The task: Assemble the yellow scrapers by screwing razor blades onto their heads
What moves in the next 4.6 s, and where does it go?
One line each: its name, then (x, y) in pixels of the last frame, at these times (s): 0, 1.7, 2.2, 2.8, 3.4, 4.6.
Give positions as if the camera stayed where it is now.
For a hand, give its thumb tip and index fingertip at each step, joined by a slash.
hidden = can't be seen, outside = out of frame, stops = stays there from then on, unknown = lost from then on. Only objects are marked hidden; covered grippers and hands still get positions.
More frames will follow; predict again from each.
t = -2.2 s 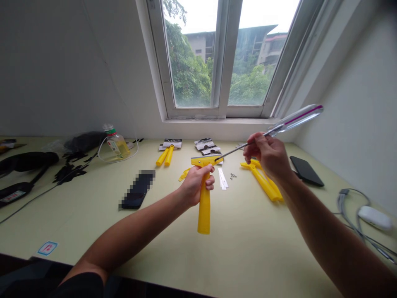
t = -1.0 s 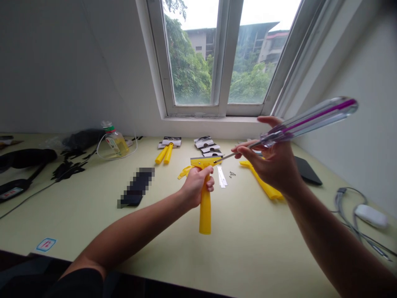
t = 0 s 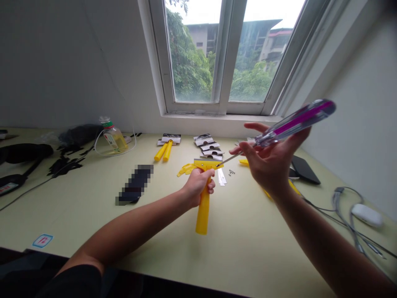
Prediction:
yellow scraper with fitted blade: (204, 197) (191, 176) (187, 173) (176, 184) (175, 186) (183, 169)
screwdriver with clear purple handle: (264, 141) hidden (238, 144) (235, 156) (238, 165) (241, 138)
left hand: (217, 172)/(211, 172) (199, 154)/(196, 156) (195, 152)/(190, 155) (187, 161)/(184, 165) (187, 165)/(184, 173) (194, 150)/(190, 154)

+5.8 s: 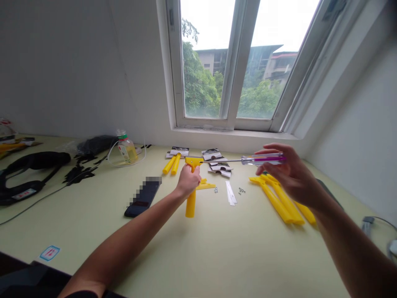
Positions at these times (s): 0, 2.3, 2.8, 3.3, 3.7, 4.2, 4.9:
yellow scraper with fitted blade: (192, 186) (187, 185) (190, 193) (191, 187) (184, 179) (191, 176) (183, 153)
screwdriver with clear purple handle: (246, 161) (262, 198) stops
black and white packaging card: (211, 153) (211, 153) (211, 153) (211, 153) (211, 153) (206, 152) (208, 175)
left hand: (202, 166)/(198, 169) (188, 171)/(189, 167) (194, 176)/(188, 176) (194, 170)/(188, 169) (187, 164)/(184, 163) (192, 159)/(191, 161) (177, 139)/(175, 138)

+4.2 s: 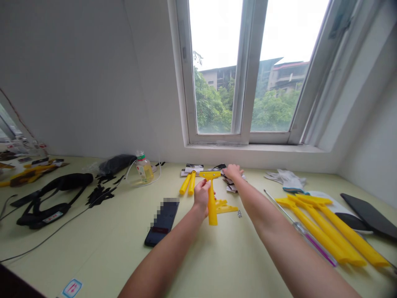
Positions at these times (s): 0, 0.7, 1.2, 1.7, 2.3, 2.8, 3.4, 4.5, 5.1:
yellow scraper with fitted blade: (212, 198) (203, 174) (213, 180) (222, 185) (247, 199) (267, 211) (268, 222) (194, 182) (195, 182)
black and white packaging card: (222, 169) (233, 198) (232, 202) (233, 207) (246, 191) (254, 185) (255, 187) (199, 168) (205, 169)
left hand: (212, 179)/(209, 181) (196, 159)/(194, 159) (209, 167)/(206, 167) (222, 173)/(217, 168) (233, 177)/(232, 177) (225, 172)/(225, 170) (252, 189)/(247, 185) (194, 164)/(194, 161) (201, 170)/(201, 167)
right hand: (223, 167)/(226, 165) (244, 192)/(244, 195) (240, 203)/(240, 197) (238, 205)/(235, 197) (251, 191)/(249, 186) (261, 185)/(263, 181) (262, 183)/(263, 177) (225, 253)/(223, 253) (235, 243)/(227, 244)

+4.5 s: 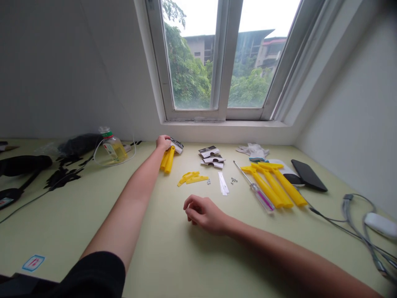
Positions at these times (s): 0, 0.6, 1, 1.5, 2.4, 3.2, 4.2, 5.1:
metal razor blade: hidden hidden hidden (222, 184) (227, 184) (231, 187) (206, 206) (207, 207)
left hand: (170, 142)/(170, 139) (176, 147)/(176, 144) (191, 181)/(192, 175) (187, 172)/(188, 170) (134, 183)/(142, 180) (131, 181)/(136, 180) (211, 201)/(214, 206) (212, 201)/(215, 208)
right hand: (188, 213)/(186, 214) (198, 205)/(192, 207) (237, 173)/(233, 175) (226, 194)/(217, 175) (229, 190)/(218, 175) (230, 179)/(224, 172) (251, 184)/(259, 185) (271, 181)/(271, 178)

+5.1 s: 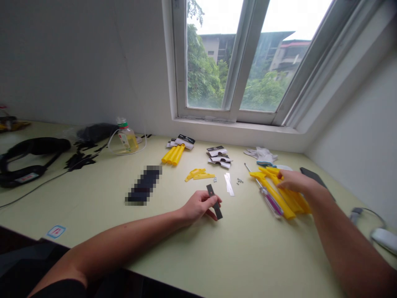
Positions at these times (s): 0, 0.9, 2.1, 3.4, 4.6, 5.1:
metal razor blade: (214, 202) (215, 200) (204, 162) (202, 166) (213, 154) (218, 154)
yellow scraper handle: (285, 190) (283, 175) (236, 192) (236, 198) (229, 192) (228, 187)
left hand: (220, 197)/(221, 203) (220, 196)/(217, 195) (209, 159)/(203, 158) (207, 163)/(209, 154) (205, 155)/(200, 153) (207, 156)/(202, 157)
right hand: (277, 185)/(277, 182) (270, 172)/(268, 172) (236, 197)/(239, 193) (236, 203)/(236, 198) (223, 191)/(229, 189) (222, 187)/(228, 185)

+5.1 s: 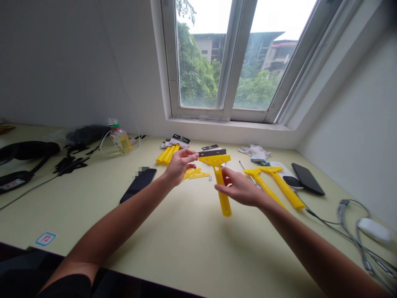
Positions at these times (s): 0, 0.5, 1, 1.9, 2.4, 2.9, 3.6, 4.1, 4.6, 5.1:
metal razor blade: (212, 153) (212, 155) (213, 158) (216, 166) (210, 170) (197, 177) (187, 174) (187, 172) (207, 183) (213, 185)
yellow scraper handle: (221, 185) (220, 187) (218, 189) (215, 200) (209, 207) (196, 211) (187, 208) (186, 206) (197, 220) (202, 222)
small yellow clamp plate: (200, 175) (200, 175) (200, 175) hidden hidden hidden hidden hidden (226, 166) (222, 173)
left hand: (201, 155)/(196, 156) (202, 156)/(196, 157) (202, 156)/(196, 159) (208, 162)/(202, 164) (206, 171)/(210, 175) (202, 193)/(203, 194) (193, 188)/(194, 189) (191, 186)/(194, 187) (207, 201)/(209, 202) (213, 205)/(214, 205)
right hand: (217, 186)/(222, 183) (215, 186)/(222, 184) (212, 188)/(218, 186) (225, 169)/(223, 170) (219, 174)/(220, 176) (216, 170)/(214, 172) (205, 176)/(197, 173) (203, 172)/(197, 171) (228, 167)/(226, 167) (229, 176)/(220, 165)

